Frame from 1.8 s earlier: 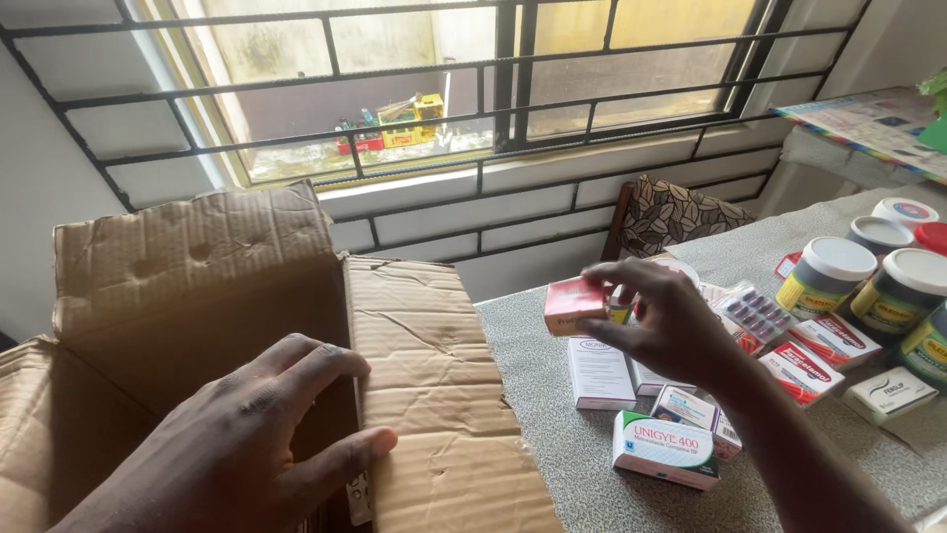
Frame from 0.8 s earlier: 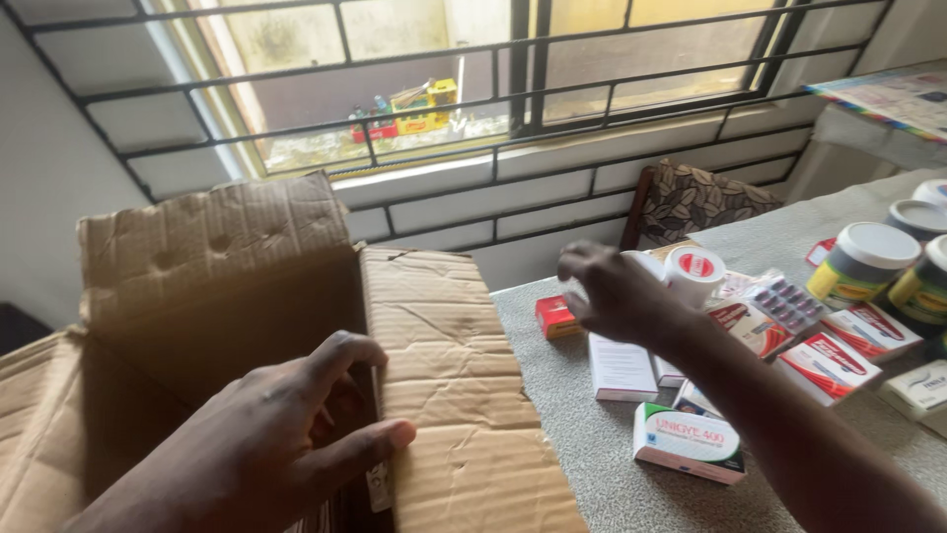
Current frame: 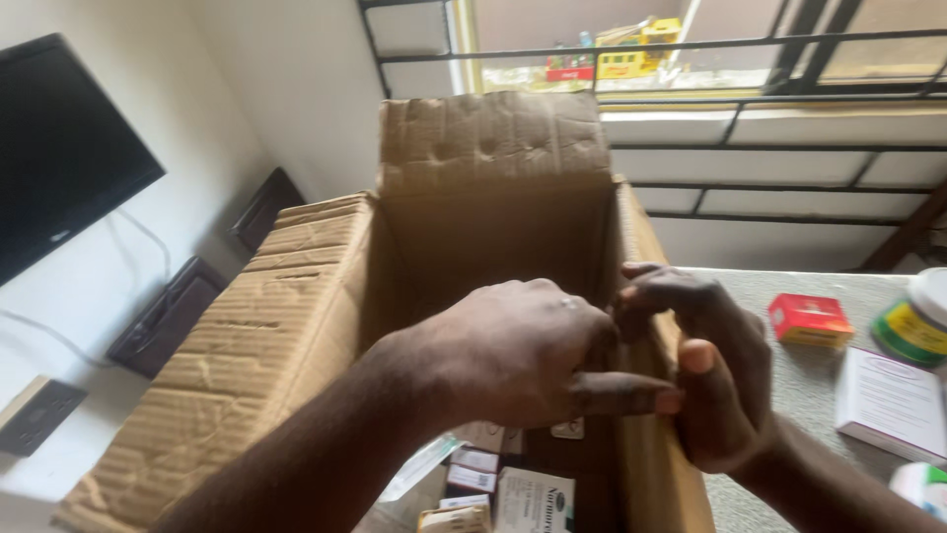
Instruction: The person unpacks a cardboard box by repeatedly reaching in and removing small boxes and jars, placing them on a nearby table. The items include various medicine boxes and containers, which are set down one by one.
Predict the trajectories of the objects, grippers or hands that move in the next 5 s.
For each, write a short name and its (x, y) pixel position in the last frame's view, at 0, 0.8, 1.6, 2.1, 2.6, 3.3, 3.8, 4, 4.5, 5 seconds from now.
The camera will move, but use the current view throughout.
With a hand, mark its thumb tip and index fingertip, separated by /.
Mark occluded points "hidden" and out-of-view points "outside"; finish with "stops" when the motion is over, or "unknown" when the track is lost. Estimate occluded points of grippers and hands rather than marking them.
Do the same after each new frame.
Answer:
white Monik box: (481, 435) (469, 409) (550, 231) (648, 263) (765, 241) outside (875, 349) (830, 369) (802, 381) (820, 383)
left hand: (653, 394)/(607, 388) (504, 434)/(465, 403) (552, 188)/(539, 209) (620, 183)/(624, 223) (630, 230)/(641, 252) (693, 391)/(669, 333) (689, 401)/(662, 339) (681, 397)/(654, 339) (686, 392)/(659, 330) (714, 396)/(685, 320)
right hand: (701, 342)/(636, 297) (659, 341)/(618, 319) (629, 335)/(653, 271) (624, 361)/(712, 201) (701, 340)/(815, 153) outside (850, 416)/(880, 300) (810, 427)/(828, 320) (792, 451)/(824, 335) (767, 424)/(763, 362)

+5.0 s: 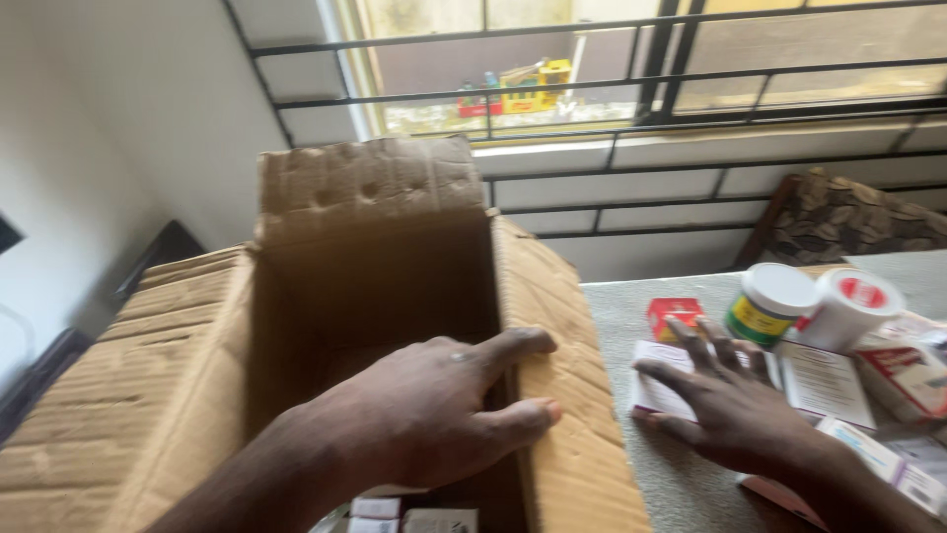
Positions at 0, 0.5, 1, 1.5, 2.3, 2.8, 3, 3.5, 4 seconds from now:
white Monik box: (359, 478) (359, 478) (359, 478) (382, 463) (397, 350) (447, 302) (485, 307) (556, 287) (737, 216)
left hand: (553, 413)/(541, 343) (559, 421)/(535, 327) (436, 390)/(427, 302) (414, 487)/(406, 416) (426, 366)/(382, 329) (452, 244)/(464, 239) (465, 239)/(480, 260) (453, 250)/(492, 292) (530, 391)/(520, 310)
right hand: (645, 423)/(639, 366) (609, 365)/(595, 305) (536, 332)/(507, 311) (504, 344)/(484, 322) (483, 360)/(487, 347) (472, 393)/(541, 259) (487, 376)/(549, 245) (552, 342)/(594, 201) (703, 277)/(774, 149)

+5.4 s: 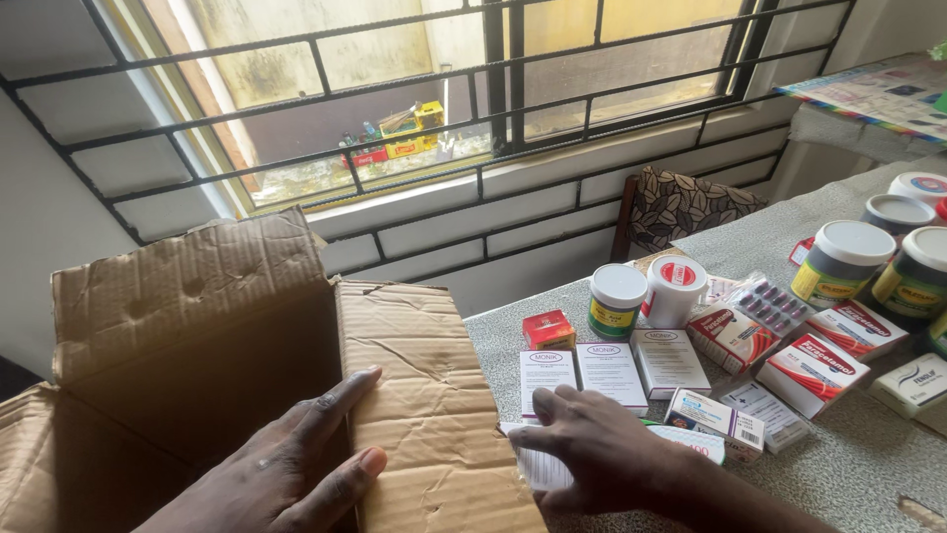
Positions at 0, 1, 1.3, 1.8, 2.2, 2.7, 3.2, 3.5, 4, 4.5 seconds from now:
white Monik box: (539, 456) (547, 421) stops
white Monik box: outside outside outside outside outside outside (232, 452) (212, 389) (256, 389) (329, 421)
left hand: (369, 452)/(356, 383) (353, 455)/(347, 362) (338, 446)/(355, 364) (270, 511)/(277, 449) outside outside (233, 454)/(213, 433) (193, 372)/(204, 367) (203, 362)/(235, 359) (282, 388)/(322, 366)
right hand: (539, 507)/(506, 437) (456, 474)/(446, 419) outside/(316, 519) outside outside outside outside/(338, 529) (297, 528)/(322, 522) (379, 417)/(405, 307) (373, 524)/(349, 298)

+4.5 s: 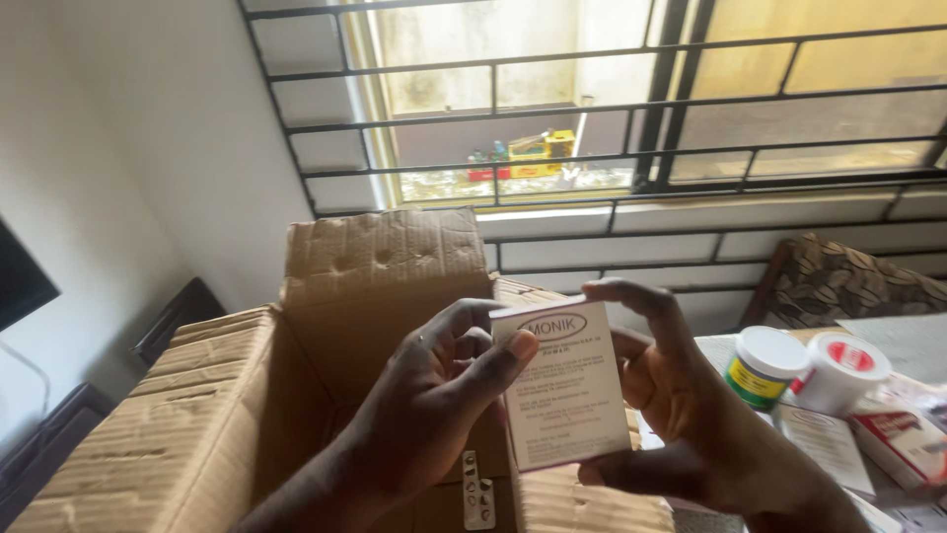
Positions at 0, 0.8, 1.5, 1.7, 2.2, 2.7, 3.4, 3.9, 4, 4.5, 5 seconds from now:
white Monik box: (561, 383) (791, 344) outside outside (860, 449) (887, 447) hidden hidden hidden hidden hidden
left hand: (522, 346)/(529, 341) (556, 474)/(544, 382) (502, 441)/(521, 388) (493, 438)/(514, 388) (491, 449)/(512, 382) (508, 463)/(510, 385) (482, 433)/(488, 346) (422, 510)/(414, 501) outside/(409, 519) outside outside
right hand: (584, 481)/(584, 288) (789, 418)/(834, 292) outside outside (861, 490)/(910, 418) (871, 435)/(892, 387) (486, 462)/(489, 437) (483, 463)/(487, 464) (476, 461)/(482, 463) (461, 467)/(470, 460) (469, 465)/(472, 463)

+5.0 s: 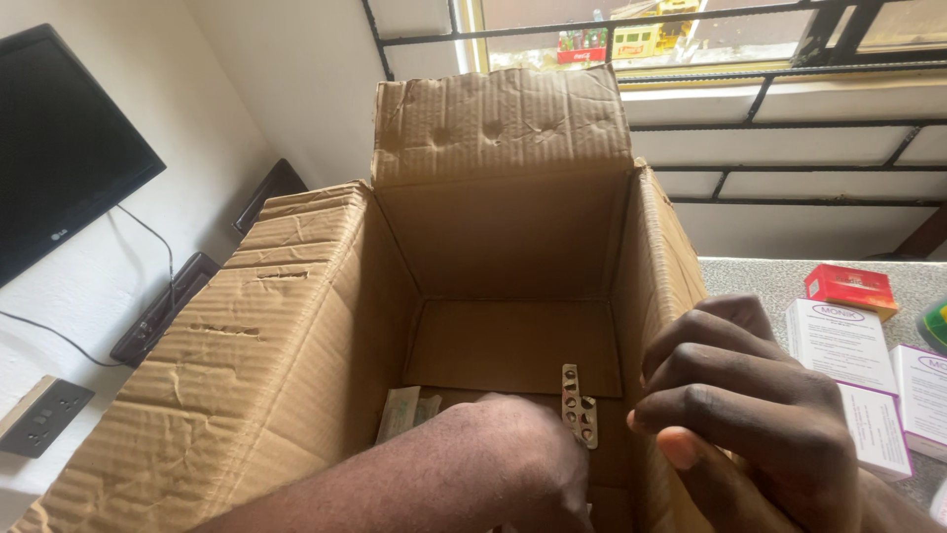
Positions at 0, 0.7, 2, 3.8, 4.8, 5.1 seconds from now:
white and teal medicine box: hidden (586, 310) outside outside stops
silver pill blister strip: (577, 407) (577, 407) (577, 407) (577, 407) (577, 407) (549, 381)
left hand: outside/(523, 498) (602, 239)/(593, 250) (727, 435)/(710, 296) unknown
right hand: (659, 432)/(642, 419) (701, 420)/(718, 342) outside outside (640, 403)/(619, 387) (617, 398)/(605, 388)

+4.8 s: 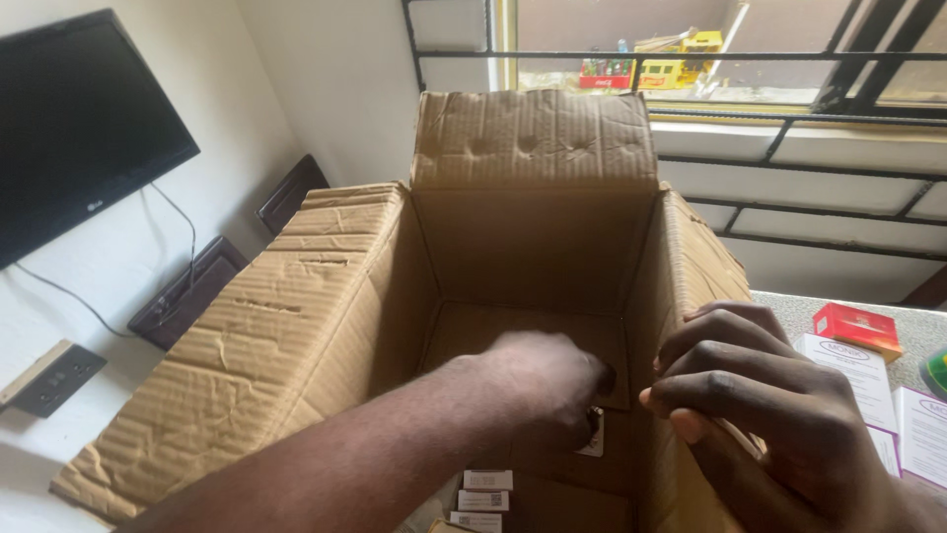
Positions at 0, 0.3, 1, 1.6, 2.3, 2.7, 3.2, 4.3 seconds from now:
silver pill blister strip: (593, 434) (573, 393) (613, 253) (785, 316) outside outside outside hidden
left hand: (588, 438)/(584, 402) (572, 478)/(568, 454) (570, 281)/(582, 251) (766, 282)/(768, 282) (767, 394)/(760, 336) (706, 382)/(726, 353) (657, 359)/(673, 337) (699, 374)/(712, 348)
right hand: (676, 416)/(658, 399) (654, 410)/(642, 400) (671, 412)/(659, 393) (871, 304)/(791, 316) outside outside outside outside

